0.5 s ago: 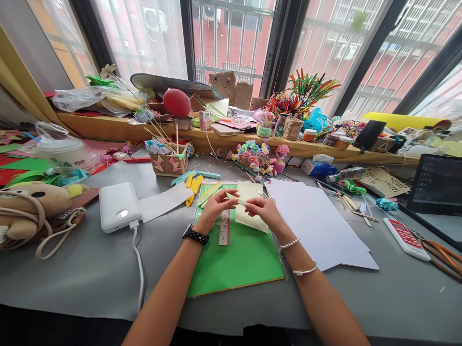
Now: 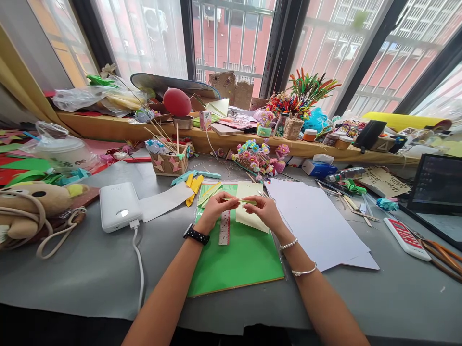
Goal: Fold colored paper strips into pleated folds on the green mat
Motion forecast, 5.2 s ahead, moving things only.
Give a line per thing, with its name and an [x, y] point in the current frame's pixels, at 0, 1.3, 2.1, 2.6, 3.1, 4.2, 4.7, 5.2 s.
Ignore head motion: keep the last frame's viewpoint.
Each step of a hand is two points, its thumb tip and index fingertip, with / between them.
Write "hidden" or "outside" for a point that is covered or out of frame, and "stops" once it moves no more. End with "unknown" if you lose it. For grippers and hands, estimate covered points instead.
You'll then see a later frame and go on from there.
left hand: [240, 201]/[237, 201] [234, 196]/[233, 197] [235, 197]/[234, 198] [233, 194]/[232, 195] [239, 201]/[238, 197] [240, 204]/[241, 204] [237, 202]/[239, 202] [232, 194]/[230, 192]
right hand: [244, 206]/[242, 201] [260, 192]/[256, 195] [255, 196]/[253, 199] [263, 190]/[258, 194] [251, 199]/[250, 198] [245, 205]/[245, 206] [248, 204]/[249, 205] [250, 200]/[249, 200]

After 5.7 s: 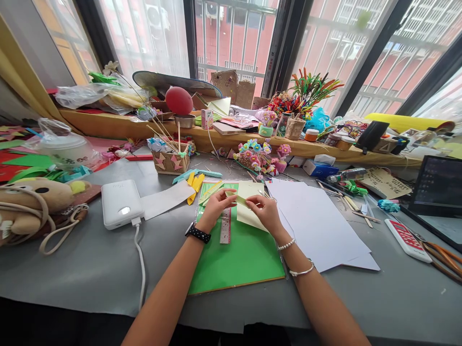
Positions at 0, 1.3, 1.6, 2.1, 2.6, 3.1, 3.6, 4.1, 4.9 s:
pale green folded paper strip: [242, 199] [252, 191] [252, 191] [254, 189] [251, 190] [249, 192] [246, 197] [243, 191] [243, 196]
pale green folded paper strip: [212, 189] [212, 189] [218, 187] [231, 191] [243, 191] [240, 192] [241, 194] [242, 188] [245, 193]
left hand: [238, 196]/[236, 192] [218, 198]/[216, 194] [216, 193]/[217, 191] [233, 192]/[230, 189] [243, 197]/[242, 193] [239, 196]/[238, 192] [243, 197]/[242, 194] [244, 193]/[239, 187] [239, 193]/[245, 193]
right hand: [247, 202]/[245, 203] [257, 197]/[254, 197] [257, 196]/[255, 197] [255, 194]/[254, 195] [251, 196]/[250, 199] [250, 198]/[248, 200] stops

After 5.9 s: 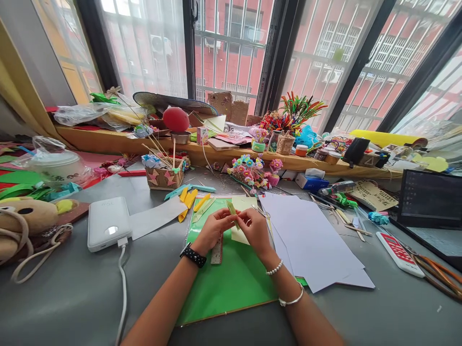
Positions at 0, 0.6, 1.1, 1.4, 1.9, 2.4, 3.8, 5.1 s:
pale green folded paper strip: [204, 207] [204, 207] [204, 207] [204, 207] [204, 207] [203, 209] [235, 209] [235, 212]
left hand: [237, 216]/[239, 212] [236, 216]/[235, 214] [232, 212]/[230, 208] [234, 215]/[233, 209] [237, 216]/[239, 210] [202, 210]/[202, 208] [237, 217]/[234, 213] [238, 217]/[237, 213]
right hand: [236, 217]/[237, 221] [235, 218]/[237, 219] [241, 213]/[239, 214] [239, 216]/[239, 218] [239, 217]/[238, 218] [248, 211]/[247, 212] [239, 216]/[241, 219] [240, 213]/[241, 220]

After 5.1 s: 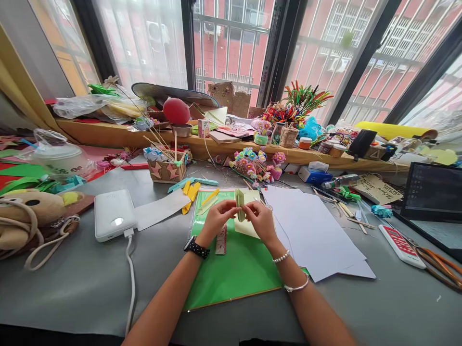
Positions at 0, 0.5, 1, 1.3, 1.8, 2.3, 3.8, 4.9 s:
left hand: [241, 209]/[240, 205] [240, 208]/[243, 205] [242, 210]/[245, 206] [242, 210]/[242, 205] [236, 205]/[236, 201] [233, 207]/[233, 205] [234, 211]/[235, 209] [236, 209]/[231, 210]

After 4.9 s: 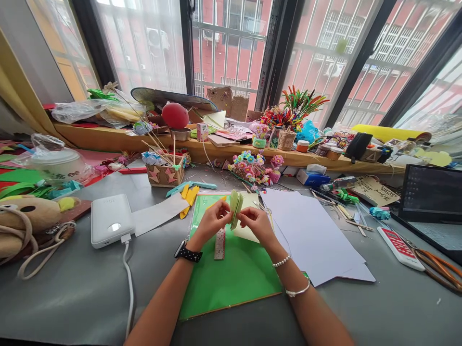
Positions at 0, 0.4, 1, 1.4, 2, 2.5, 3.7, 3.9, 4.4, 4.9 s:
left hand: [235, 213]/[230, 214] [236, 213]/[237, 209] [238, 217]/[241, 216] [240, 218]/[244, 220] [239, 221]/[243, 227] [239, 217]/[239, 228] [239, 216]/[242, 209] [239, 216]/[240, 209] [236, 215]/[236, 210] [237, 215]/[237, 212]
right hand: [237, 215]/[238, 218] [238, 215]/[239, 216] [240, 214]/[243, 209] [238, 215]/[240, 214] [242, 214]/[238, 210] [242, 211]/[239, 210] [246, 206]/[248, 212] [246, 207]/[247, 210] [241, 215]/[239, 209] [242, 213]/[239, 213]

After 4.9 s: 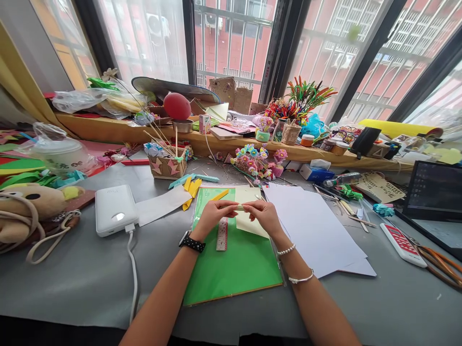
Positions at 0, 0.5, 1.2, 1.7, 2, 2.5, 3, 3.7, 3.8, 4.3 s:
yellow folded paper strip: [219, 195] [219, 195] [219, 195] [219, 195] [219, 195] [219, 195] [223, 196] [225, 190] [227, 188] [252, 199]
yellow folded paper strip: [196, 186] [196, 186] [196, 186] [197, 185] [198, 185] [209, 183] [217, 193] [215, 191] [216, 189] [240, 200]
left hand: [239, 208]/[239, 205] [238, 208]/[239, 207] [236, 208]/[238, 208] [203, 190]/[202, 187] [194, 190]/[195, 188] [206, 186]/[209, 183] [220, 199]/[214, 195] [221, 193]/[219, 195] [225, 192]/[223, 196] [247, 202]/[246, 207]
right hand: [244, 206]/[241, 206] [244, 207]/[242, 208] [242, 210]/[240, 209] [253, 205]/[249, 206] [251, 208]/[248, 209] [250, 209]/[248, 209] [249, 209]/[249, 207] [252, 203]/[250, 204] [252, 200]/[250, 200] [252, 198]/[247, 199]

